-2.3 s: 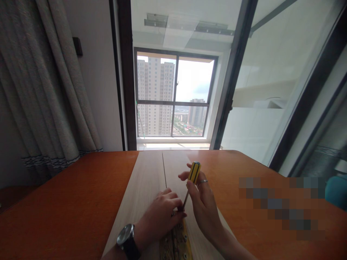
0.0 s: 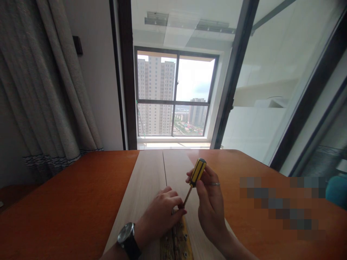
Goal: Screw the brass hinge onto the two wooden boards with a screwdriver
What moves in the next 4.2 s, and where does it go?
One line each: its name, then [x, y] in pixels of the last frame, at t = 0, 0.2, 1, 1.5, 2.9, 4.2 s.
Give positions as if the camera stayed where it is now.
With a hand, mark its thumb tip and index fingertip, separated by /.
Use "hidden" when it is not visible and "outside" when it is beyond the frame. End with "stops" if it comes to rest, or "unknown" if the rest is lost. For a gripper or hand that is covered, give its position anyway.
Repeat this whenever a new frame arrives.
yellow and black screwdriver: [194, 181] [199, 179] [195, 180] [192, 182] [189, 184] [188, 185]
small metal screw: [182, 208] [181, 206] [179, 199] [167, 190] hidden hidden
left hand: [185, 214]/[182, 214] [185, 211]/[184, 212] [180, 203]/[184, 205] [165, 193]/[167, 195] [151, 200]/[150, 204] [150, 194]/[155, 193]
right hand: [199, 178]/[198, 167] [204, 177]/[203, 165] [199, 177]/[199, 165] [195, 178]/[194, 166] [193, 182]/[190, 170] [190, 182]/[189, 169]

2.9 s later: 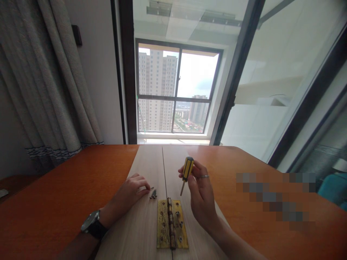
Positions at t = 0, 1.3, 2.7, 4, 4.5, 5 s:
yellow and black screwdriver: [186, 176] [185, 177] [184, 178] [183, 181] stops
left hand: [149, 191]/[149, 195] [149, 185]/[154, 184] [150, 186]/[155, 188] stops
right hand: [190, 174]/[188, 163] [188, 175]/[187, 162] [182, 176]/[188, 161] [180, 177]/[182, 163] stops

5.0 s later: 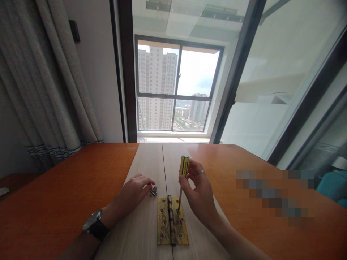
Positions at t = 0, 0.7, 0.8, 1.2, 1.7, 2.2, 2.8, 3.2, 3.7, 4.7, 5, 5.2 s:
yellow and black screwdriver: [183, 180] [188, 182] [188, 182] [191, 185] [193, 184] [190, 182] [190, 182] [192, 182] [191, 182] stops
left hand: [151, 185]/[155, 188] [151, 185]/[155, 189] [151, 185]/[155, 188] [151, 185]/[155, 189] [150, 184]/[154, 188] [147, 180]/[151, 183] [146, 180]/[153, 177] stops
right hand: [180, 176]/[182, 163] [188, 176]/[188, 163] [188, 176]/[191, 156] [198, 165]/[195, 165] [206, 158]/[199, 162] [202, 156]/[188, 167] [204, 158]/[190, 169] [207, 156]/[191, 169] [205, 160]/[191, 169] [196, 164]/[185, 171] [195, 161]/[183, 175] [193, 160]/[184, 175]

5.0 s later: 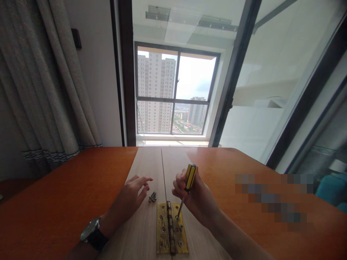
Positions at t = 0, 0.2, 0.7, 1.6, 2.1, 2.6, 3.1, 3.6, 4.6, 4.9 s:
right hand: [194, 166]/[183, 181] [192, 165]/[183, 181] [201, 164]/[186, 176] [196, 163]/[180, 173] [195, 166]/[182, 177] [188, 170]/[180, 176] [198, 164]/[181, 174] [192, 171]/[184, 183] [198, 167]/[178, 175] [189, 171]/[181, 176]

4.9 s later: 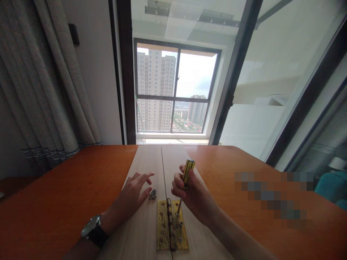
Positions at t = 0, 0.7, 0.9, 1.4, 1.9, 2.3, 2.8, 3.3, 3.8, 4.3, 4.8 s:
right hand: [189, 168]/[181, 174] [193, 165]/[177, 178] [194, 166]/[179, 174] [189, 166]/[179, 180] [196, 170]/[181, 175] [191, 176]/[178, 184] [193, 165]/[178, 180] [191, 170]/[182, 175] [194, 167]/[182, 178] [189, 165]/[180, 179] [193, 165]/[180, 176]

